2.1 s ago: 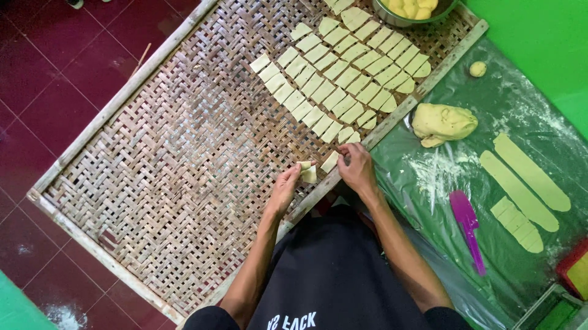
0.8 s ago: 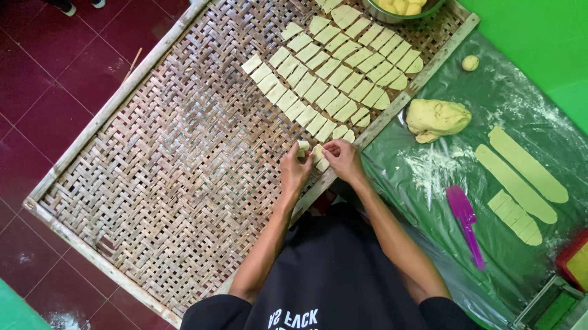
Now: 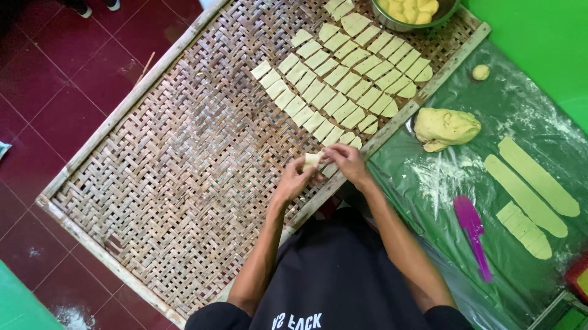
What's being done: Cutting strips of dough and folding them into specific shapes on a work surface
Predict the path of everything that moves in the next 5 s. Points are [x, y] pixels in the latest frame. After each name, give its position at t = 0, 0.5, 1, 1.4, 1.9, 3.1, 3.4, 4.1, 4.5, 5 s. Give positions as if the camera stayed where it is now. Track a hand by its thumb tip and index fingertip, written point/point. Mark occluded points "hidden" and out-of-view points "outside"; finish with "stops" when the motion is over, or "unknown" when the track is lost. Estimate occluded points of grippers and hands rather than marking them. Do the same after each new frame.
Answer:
rectangular dough piece: [312, 159] [311, 151] [310, 151] [310, 151] [313, 147] [326, 168] stops
rounded dough end piece: [544, 252] [544, 252] [544, 252] [544, 252] [544, 252] [544, 252] [539, 246] [534, 247] [524, 246] [468, 203]
rectangular dough piece: [507, 213] [507, 213] [507, 213] [507, 213] [507, 213] [507, 213] [504, 207] [508, 210] [518, 206] [440, 194]
left hand: [319, 167]/[319, 164] [312, 158]/[309, 156] [306, 157]/[305, 153] [306, 156]/[302, 151] [304, 154]/[301, 148] [498, 215]/[501, 211] [501, 209]/[505, 199] [507, 206]/[512, 204] [514, 200]/[517, 196] [441, 187]/[444, 178]
right hand: [322, 148]/[321, 152] [317, 149]/[318, 145] [319, 149]/[320, 146] [319, 147]/[321, 146] [325, 144]/[326, 143] [534, 247]/[544, 243] [535, 248]/[545, 244] [534, 250]/[538, 246] [527, 251]/[530, 247] [474, 205]/[473, 199]

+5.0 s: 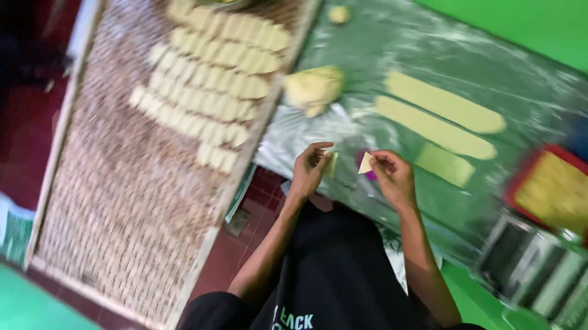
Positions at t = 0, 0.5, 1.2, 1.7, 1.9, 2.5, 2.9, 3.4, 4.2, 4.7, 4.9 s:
rounded dough end piece: [366, 163] [224, 164] [213, 172] [194, 167] stops
rectangular dough piece: [331, 164] [226, 188] [204, 188] [187, 189] [188, 187] [198, 169] [197, 170] [191, 170] [171, 158] stops
left hand: [331, 156]/[332, 146] [231, 170]/[236, 168] [225, 177]/[226, 178] [212, 186]/[200, 166] [212, 183]/[197, 160] [216, 169]/[204, 157] [216, 169]/[202, 160] [213, 172]/[199, 164] [219, 158]/[215, 154] [205, 154]/[201, 154] [208, 154]/[202, 155]
right hand: [371, 163]/[371, 157] [238, 160]/[240, 154] [236, 163]/[238, 161] [220, 168]/[219, 167] [219, 177]/[218, 174] [227, 160]/[227, 156] [230, 157]/[229, 156] [228, 148]/[226, 149] [291, 157]/[289, 152] [308, 166]/[306, 163] [304, 169]/[302, 165]

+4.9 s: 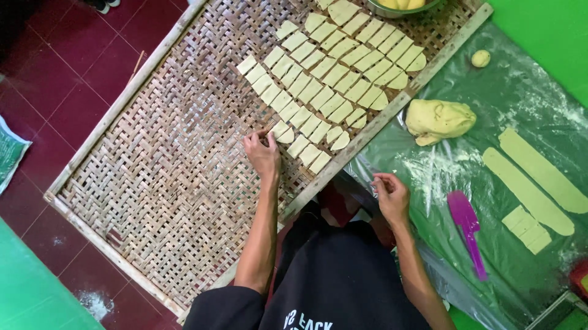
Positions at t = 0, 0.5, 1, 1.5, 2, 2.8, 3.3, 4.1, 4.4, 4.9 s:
rectangular dough piece: [278, 129] [278, 129] [278, 129] [278, 129] [272, 145] [279, 143] [275, 144] [283, 136] stops
left hand: [273, 136]/[267, 135] [277, 140]/[270, 133] [279, 146]/[273, 141] [274, 153]/[274, 143] [273, 151]/[272, 138] [285, 146]/[284, 145] [281, 148]/[276, 140] [279, 143]/[277, 139] [285, 141]/[284, 137] [284, 139]/[283, 136]
right hand: [376, 180]/[374, 176] [369, 180]/[366, 176] [361, 174]/[359, 170] [308, 141]/[305, 136] [297, 135]/[297, 133] [292, 134]/[289, 126] [292, 135]/[289, 134] [327, 137]/[327, 133] [296, 134]/[288, 123] [296, 130]/[291, 126]

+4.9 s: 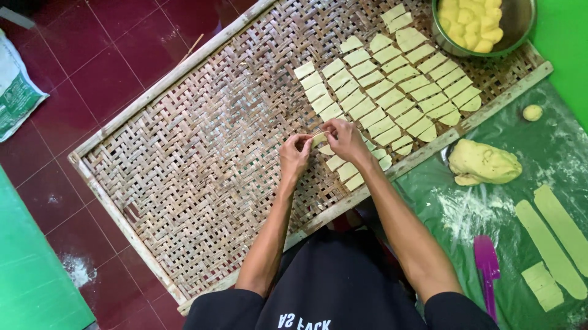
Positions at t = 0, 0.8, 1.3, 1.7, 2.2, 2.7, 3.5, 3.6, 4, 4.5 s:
rectangular dough piece: [319, 138] [321, 139] [329, 147] stops
rectangular dough piece: [551, 301] [551, 301] [551, 301] [551, 301] [543, 283] [536, 282] [547, 293] [550, 299] [496, 260] [363, 182]
rectangular dough piece: [533, 272] [533, 272] [533, 272] [533, 272] [533, 259] [521, 256] [543, 259] [546, 256] [474, 245] [352, 197]
left hand: [312, 142]/[312, 139] [309, 145]/[308, 143] [301, 146]/[300, 142] [442, 205]/[450, 200] [531, 258]/[539, 250] [529, 255]/[529, 248] [550, 264]/[549, 260] [557, 264]/[555, 257] [485, 239]/[485, 236] [357, 189]/[353, 182]
right hand: [327, 135]/[323, 130] [338, 130]/[338, 127] [404, 178]/[406, 174] [510, 257]/[515, 253] [546, 287]/[561, 283] [541, 279]/[550, 282] [553, 301]/[555, 299] [553, 306]/[557, 304] [507, 262]/[510, 249] [375, 178]/[374, 172]

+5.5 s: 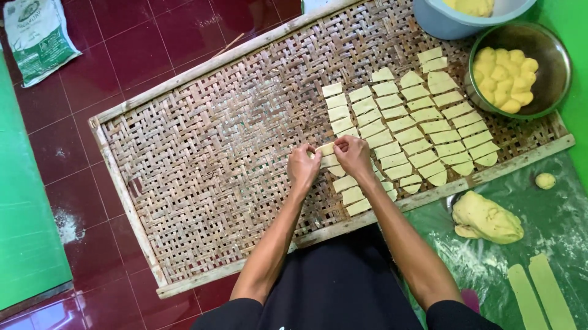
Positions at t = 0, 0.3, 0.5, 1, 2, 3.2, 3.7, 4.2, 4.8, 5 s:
rectangular dough piece: hidden hidden hidden [317, 159] [321, 138] [332, 150] stops
rectangular dough piece: [533, 327] [533, 327] [533, 327] [533, 327] [533, 327] [533, 327] [533, 327] outside outside outside
left hand: [320, 154]/[317, 155] [319, 153]/[315, 156] [318, 156]/[313, 157] [322, 162]/[317, 140] [315, 140]/[306, 126] [386, 190]/[390, 181] [493, 291]/[493, 285] [537, 328]/[536, 318] outside/[540, 328] outside
right hand: [336, 149]/[335, 146] [335, 149]/[336, 147] [335, 148]/[335, 147] [340, 146]/[342, 143] [332, 138]/[332, 135] [399, 205]/[399, 198] [522, 317]/[527, 312] outside outside outside

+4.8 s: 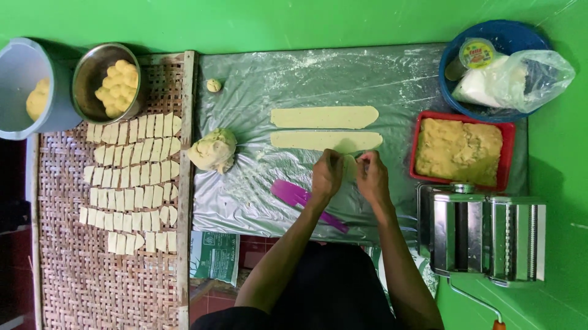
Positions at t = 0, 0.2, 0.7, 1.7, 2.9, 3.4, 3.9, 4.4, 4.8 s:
rectangular dough piece: [356, 168] [355, 168] [333, 178] [133, 241] [113, 252] [98, 256] stops
rectangular dough piece: [346, 168] [346, 168] [300, 175] hidden [95, 277] [108, 254] [110, 243] [112, 241] [105, 247]
left hand: [343, 161]/[338, 158] [347, 161]/[343, 160] [295, 171]/[295, 160] [135, 247]/[138, 245] [103, 267]/[101, 262] [124, 252]/[116, 242] [119, 246]/[110, 245] [123, 245]/[112, 247] [132, 255]/[130, 253]
right hand: [360, 161]/[362, 159] [354, 166]/[358, 157] [344, 178]/[342, 175] [136, 233]/[135, 227] [125, 238]/[120, 235] [116, 246]/[117, 240] [127, 228]/[127, 226] [133, 223]/[129, 223] [157, 239]/[155, 237]

